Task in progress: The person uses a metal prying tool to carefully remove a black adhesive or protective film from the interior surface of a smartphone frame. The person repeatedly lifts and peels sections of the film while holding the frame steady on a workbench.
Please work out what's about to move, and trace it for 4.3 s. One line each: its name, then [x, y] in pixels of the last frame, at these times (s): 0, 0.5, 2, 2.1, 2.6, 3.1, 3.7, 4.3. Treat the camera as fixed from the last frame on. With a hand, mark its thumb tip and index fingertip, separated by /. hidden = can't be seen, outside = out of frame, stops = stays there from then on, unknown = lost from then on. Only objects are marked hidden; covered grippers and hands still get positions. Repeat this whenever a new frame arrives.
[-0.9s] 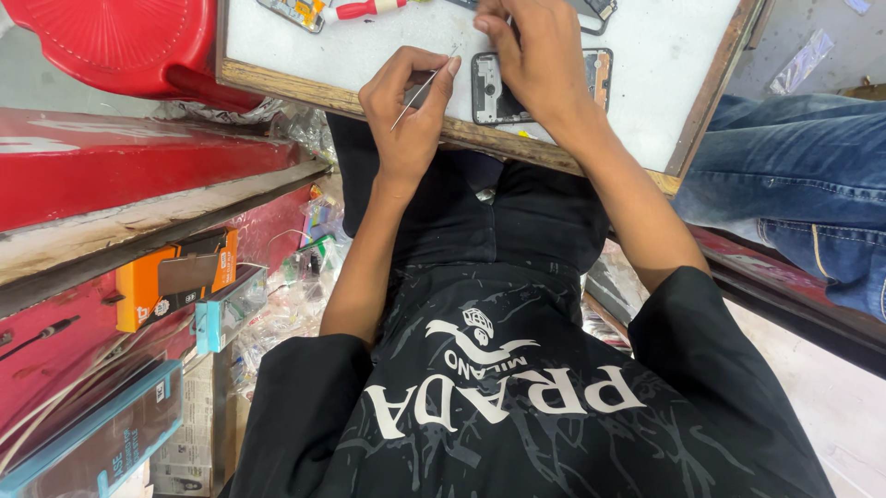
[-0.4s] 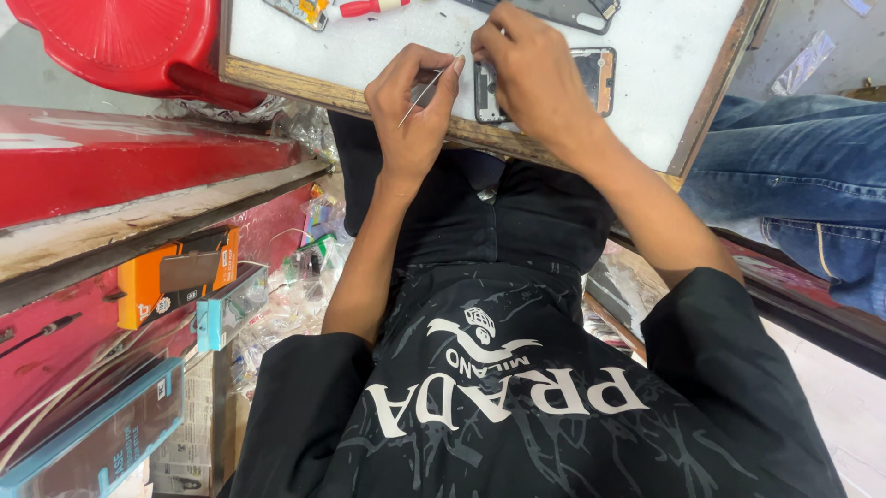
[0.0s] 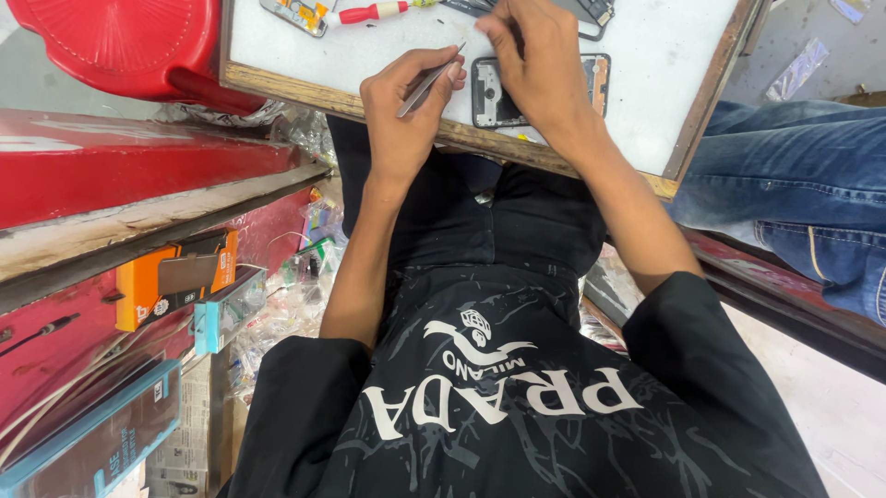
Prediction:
thin metal prying tool: [431, 82] [449, 103] [462, 85] [478, 75] [484, 62] [576, 56] [582, 44] [578, 51]
left hand: [456, 67]/[457, 49] [467, 87]/[464, 73] [483, 71]/[489, 58] [497, 63]/[498, 55] [510, 59]/[514, 49] [603, 59]/[595, 52] [609, 53]/[598, 48] [600, 57]/[594, 54]
right hand: [487, 23]/[498, 21] [505, 123]/[507, 90] [502, 153]/[503, 92] [500, 154]/[502, 94] [501, 160]/[509, 98] [613, 94]/[623, 69] [584, 107]/[616, 64] [583, 108]/[614, 70]

